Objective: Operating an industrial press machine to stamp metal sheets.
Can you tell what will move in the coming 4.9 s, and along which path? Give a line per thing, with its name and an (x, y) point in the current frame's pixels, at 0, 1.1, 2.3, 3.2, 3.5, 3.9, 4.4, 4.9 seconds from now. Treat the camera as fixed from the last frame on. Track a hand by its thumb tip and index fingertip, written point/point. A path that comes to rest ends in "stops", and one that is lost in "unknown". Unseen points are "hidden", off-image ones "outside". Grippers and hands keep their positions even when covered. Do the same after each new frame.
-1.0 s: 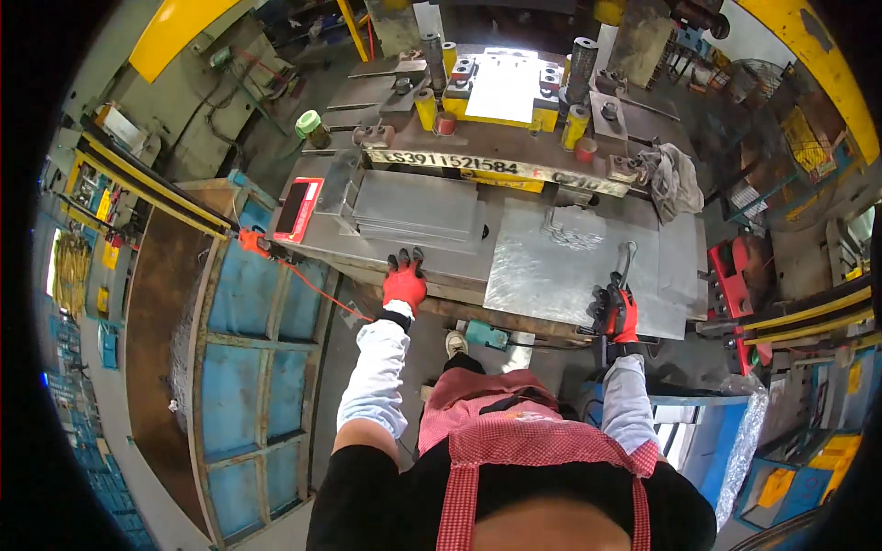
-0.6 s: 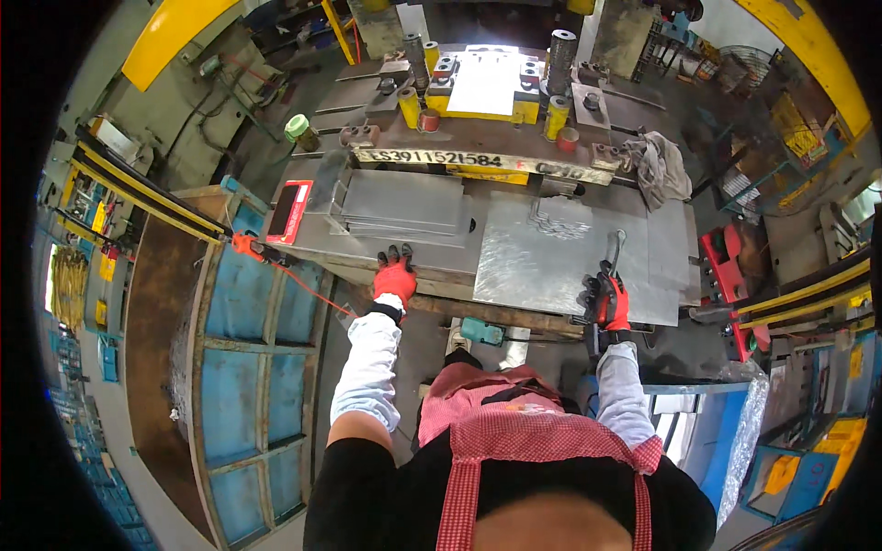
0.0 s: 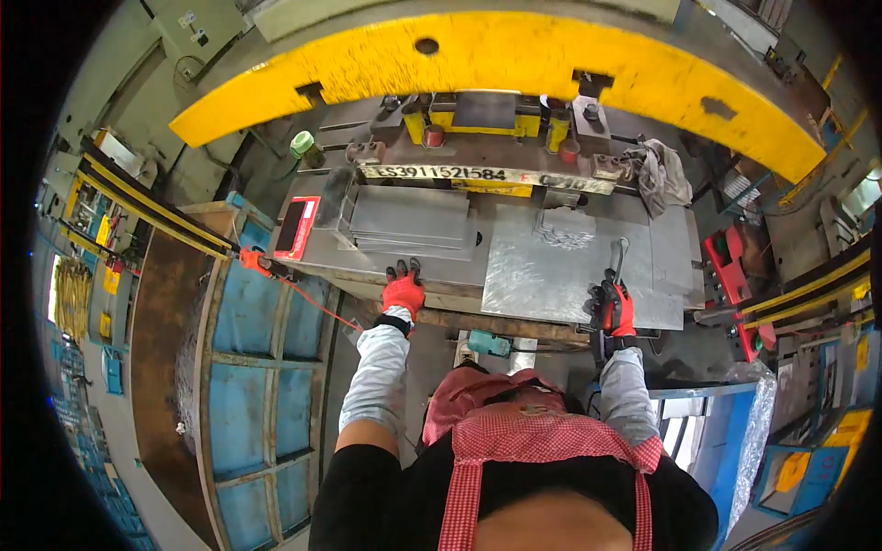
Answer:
rectangular metal sheet: (485, 107) (485, 107) (479, 103) (491, 158) (478, 107) (481, 107) stops
metal pickup tool: (620, 263) (634, 234) (599, 247) (523, 147) (511, 105) (582, 155) (623, 260) (622, 261)
left hand: (419, 285)/(414, 262) (420, 287)/(416, 265) (478, 134)/(477, 135) (412, 155)/(448, 160) (460, 142)/(490, 146) (460, 143)/(487, 146) (455, 140)/(481, 143) (455, 139)/(480, 143)
right hand: (609, 283)/(608, 277) (615, 261)/(613, 253) (597, 282)/(598, 267) (551, 188)/(545, 169) (522, 133)/(517, 129) (578, 190)/(579, 175) (609, 282)/(609, 274) (611, 280)/(608, 272)

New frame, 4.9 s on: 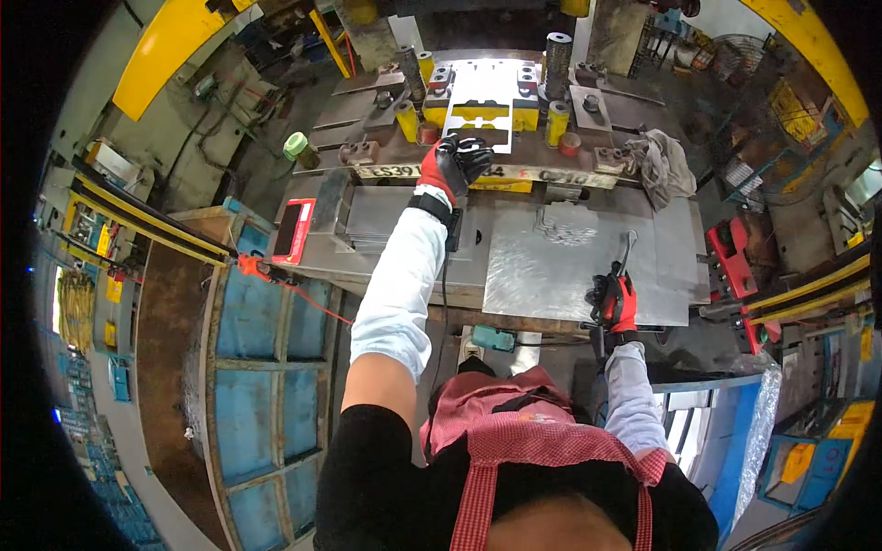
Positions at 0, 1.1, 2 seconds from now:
metal pickup tool: (626, 256) (624, 256) (506, 88)
right hand: (615, 277)/(612, 268) (612, 275)/(613, 268) (521, 125)/(518, 114)

